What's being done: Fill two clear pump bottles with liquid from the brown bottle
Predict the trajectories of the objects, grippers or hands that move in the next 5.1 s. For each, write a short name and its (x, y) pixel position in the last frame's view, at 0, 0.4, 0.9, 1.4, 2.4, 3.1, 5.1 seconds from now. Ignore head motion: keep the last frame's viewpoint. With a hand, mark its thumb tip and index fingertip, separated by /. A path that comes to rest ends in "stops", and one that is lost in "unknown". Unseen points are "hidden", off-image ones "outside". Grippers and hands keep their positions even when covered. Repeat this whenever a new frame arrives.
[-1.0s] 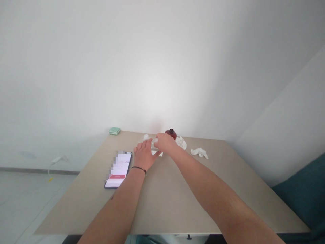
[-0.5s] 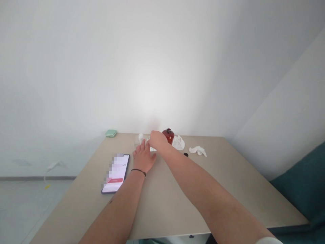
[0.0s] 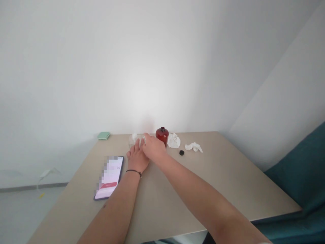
brown bottle: (162, 137) (162, 137) (162, 137) (164, 139) (163, 153) (169, 159) (164, 157)
crumpled white tissue: (194, 147) (190, 147) (188, 143) (171, 137) (187, 142) (183, 148) (197, 140)
left hand: (147, 151)/(143, 140) (147, 152)/(141, 139) (157, 154)/(157, 142) (159, 153)/(154, 140) (163, 162)/(157, 144) (168, 169)/(165, 149) (158, 159)/(163, 154)
right hand: (146, 142)/(145, 138) (189, 146)/(186, 144) (185, 143)/(184, 143) (170, 135)/(164, 128) (183, 141)/(181, 139) (178, 146)/(176, 148) (200, 140)/(199, 136)

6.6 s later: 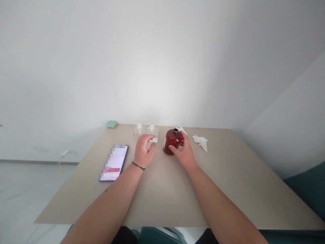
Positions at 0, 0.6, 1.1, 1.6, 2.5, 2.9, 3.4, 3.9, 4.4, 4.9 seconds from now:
brown bottle: (173, 142) (170, 141) (170, 142) (171, 140) (170, 139) (171, 135) stops
clear square bottle: (139, 132) (139, 133) (139, 132) (140, 137) (147, 138) (163, 147) (166, 152) (164, 152) stops
white pump head: (139, 127) (140, 127) (139, 126) (140, 131) (144, 132) (162, 142) (169, 147) stops
left hand: (153, 144)/(155, 137) (144, 134)/(133, 127) (145, 131)/(132, 126) (139, 135)/(128, 127) (153, 142)/(142, 130) (164, 152)/(163, 140) (167, 159)/(169, 147) (166, 160)/(169, 144) stops
right hand: (170, 146)/(180, 131) (168, 144)/(177, 130) (167, 144)/(177, 130) (168, 144)/(177, 129) (167, 146)/(176, 130) (176, 143)/(179, 131) (165, 149)/(168, 144) (166, 149)/(169, 149) (167, 150)/(165, 146) (168, 151)/(167, 147)

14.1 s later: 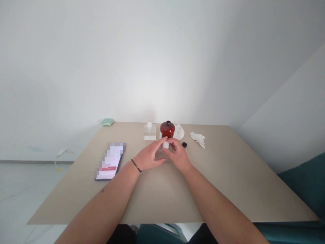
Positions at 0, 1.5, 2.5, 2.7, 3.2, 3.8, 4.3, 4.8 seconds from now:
clear square bottle: (163, 154) (166, 155) (166, 154) (166, 154) (167, 155) (166, 155) (163, 150) (157, 148)
white pump head: (166, 145) (182, 141) (180, 138) (176, 139) (176, 140) (176, 140) (176, 140) hidden
left hand: (164, 159)/(167, 137) (166, 163)/(163, 134) (166, 163)/(164, 136) (166, 163)/(165, 136) (166, 163)/(164, 136) (166, 165)/(162, 135) (162, 157)/(158, 138) (157, 156)/(155, 139)
right hand: (164, 149)/(165, 144) (183, 141)/(183, 138) (182, 137)/(180, 135) (177, 138)/(175, 137) (189, 138)/(185, 135) (200, 138)/(200, 133) (180, 141)/(180, 130) (165, 136)/(175, 122)

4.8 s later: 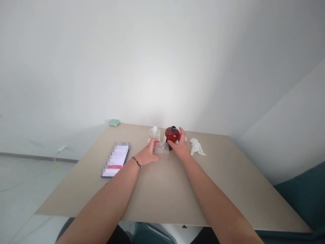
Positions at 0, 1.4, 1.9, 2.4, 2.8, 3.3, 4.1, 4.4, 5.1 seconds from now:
brown bottle: (172, 137) (177, 146) (178, 146) (178, 145) (178, 144) stops
right hand: (169, 141)/(179, 128) (181, 153)/(174, 140) (183, 151)/(174, 141) (183, 150)/(173, 141) (183, 148)/(172, 141) (183, 147)/(171, 141) (182, 146)/(171, 141) stops

